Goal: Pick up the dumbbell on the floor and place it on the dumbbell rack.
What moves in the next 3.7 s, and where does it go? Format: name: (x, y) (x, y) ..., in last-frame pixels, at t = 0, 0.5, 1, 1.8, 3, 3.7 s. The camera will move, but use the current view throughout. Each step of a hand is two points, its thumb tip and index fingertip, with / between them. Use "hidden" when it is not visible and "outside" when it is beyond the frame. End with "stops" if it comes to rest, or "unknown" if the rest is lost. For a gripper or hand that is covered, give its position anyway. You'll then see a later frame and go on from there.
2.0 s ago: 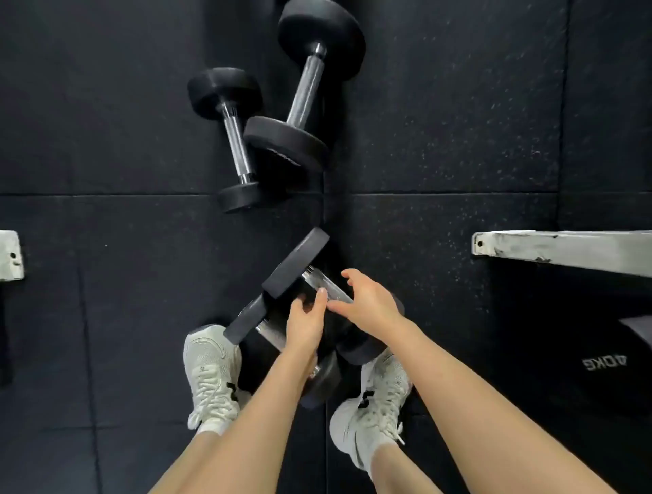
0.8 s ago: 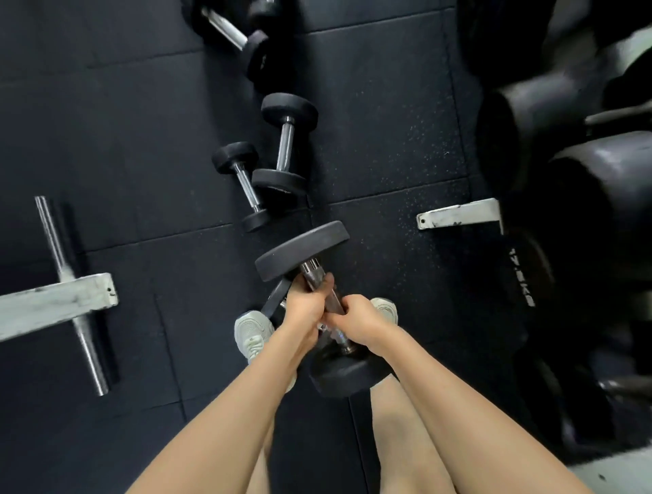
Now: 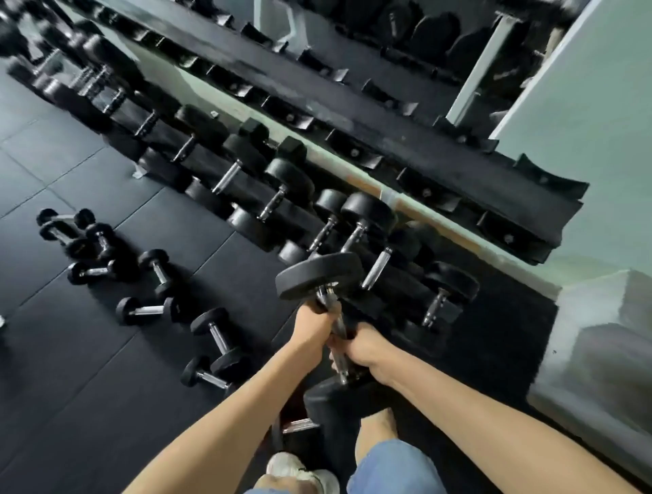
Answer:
large black dumbbell: (336, 336) (474, 208) (557, 191) (552, 192) hidden hidden
left hand: (339, 306)/(338, 304) (483, 187)/(479, 186) (570, 172)/(561, 175) (555, 178)/(535, 176) (253, 424)/(258, 438) (292, 415)/(301, 421)
right hand: (322, 340)/(335, 344) (459, 207)/(458, 216) (543, 185)/(537, 205) (536, 190)/(533, 209) (292, 429)/(304, 409) (303, 434)/(305, 420)

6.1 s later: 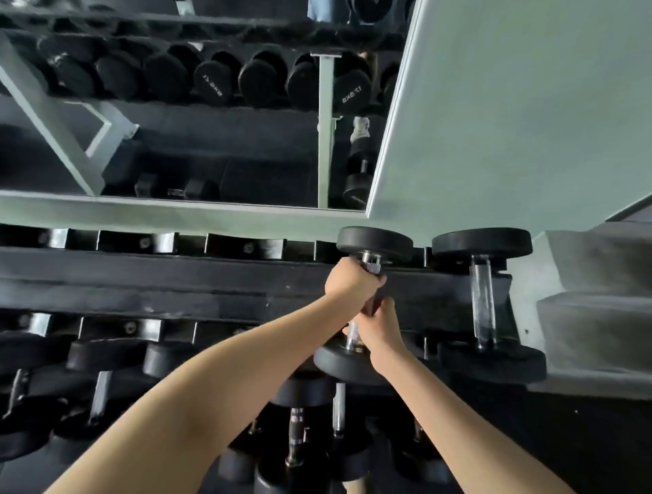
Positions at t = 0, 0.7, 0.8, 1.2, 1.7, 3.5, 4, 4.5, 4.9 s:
left hand: (385, 273)/(372, 274) (373, 271)/(362, 278) (368, 273)/(361, 278) (287, 308)/(283, 314) outside outside outside outside outside
right hand: (350, 303)/(362, 304) (340, 299)/(356, 299) (336, 301)/(357, 301) (315, 328)/(342, 308) outside outside outside outside outside

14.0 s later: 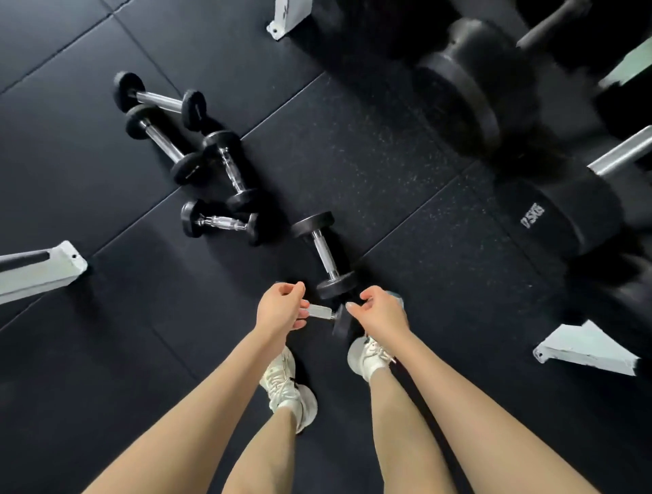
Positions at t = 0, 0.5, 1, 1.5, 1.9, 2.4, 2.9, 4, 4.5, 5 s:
small black dumbbell: (325, 255) (325, 257) (324, 264) (354, 285) outside hidden outside outside outside outside
left hand: (300, 284)/(303, 289) (322, 238)/(317, 241) (324, 240)/(320, 238) (371, 246)/(366, 239) unknown
right hand: (347, 301)/(360, 295) (322, 263)/(335, 254) (320, 272)/(329, 272) (332, 313)/(342, 302) unknown

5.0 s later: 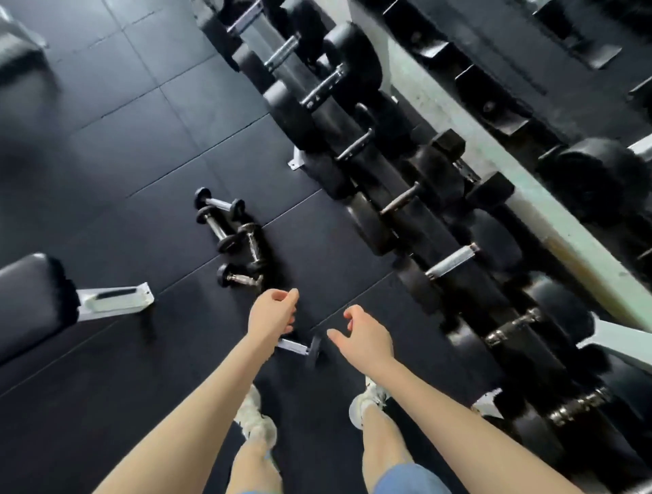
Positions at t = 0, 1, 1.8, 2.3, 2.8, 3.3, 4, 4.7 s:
small black dumbbell: (291, 346) (291, 346) (287, 344) (303, 339) (429, 248) (567, 108) (538, 56) (543, 44)
left hand: (296, 290)/(297, 300) (286, 339)/(282, 349) (287, 332)/(285, 338) (310, 314)/(302, 316) (477, 212)/(462, 208) (640, 72)/(616, 68) (582, 32)/(569, 33) (593, 9)/(560, 23)
right hand: (329, 326)/(345, 313) (288, 354)/(296, 333) (290, 354)/(297, 353) (296, 355)/(311, 355) (404, 262)/(404, 270) (538, 107)/(525, 134) (525, 51)/(515, 75) (540, 32)/(545, 59)

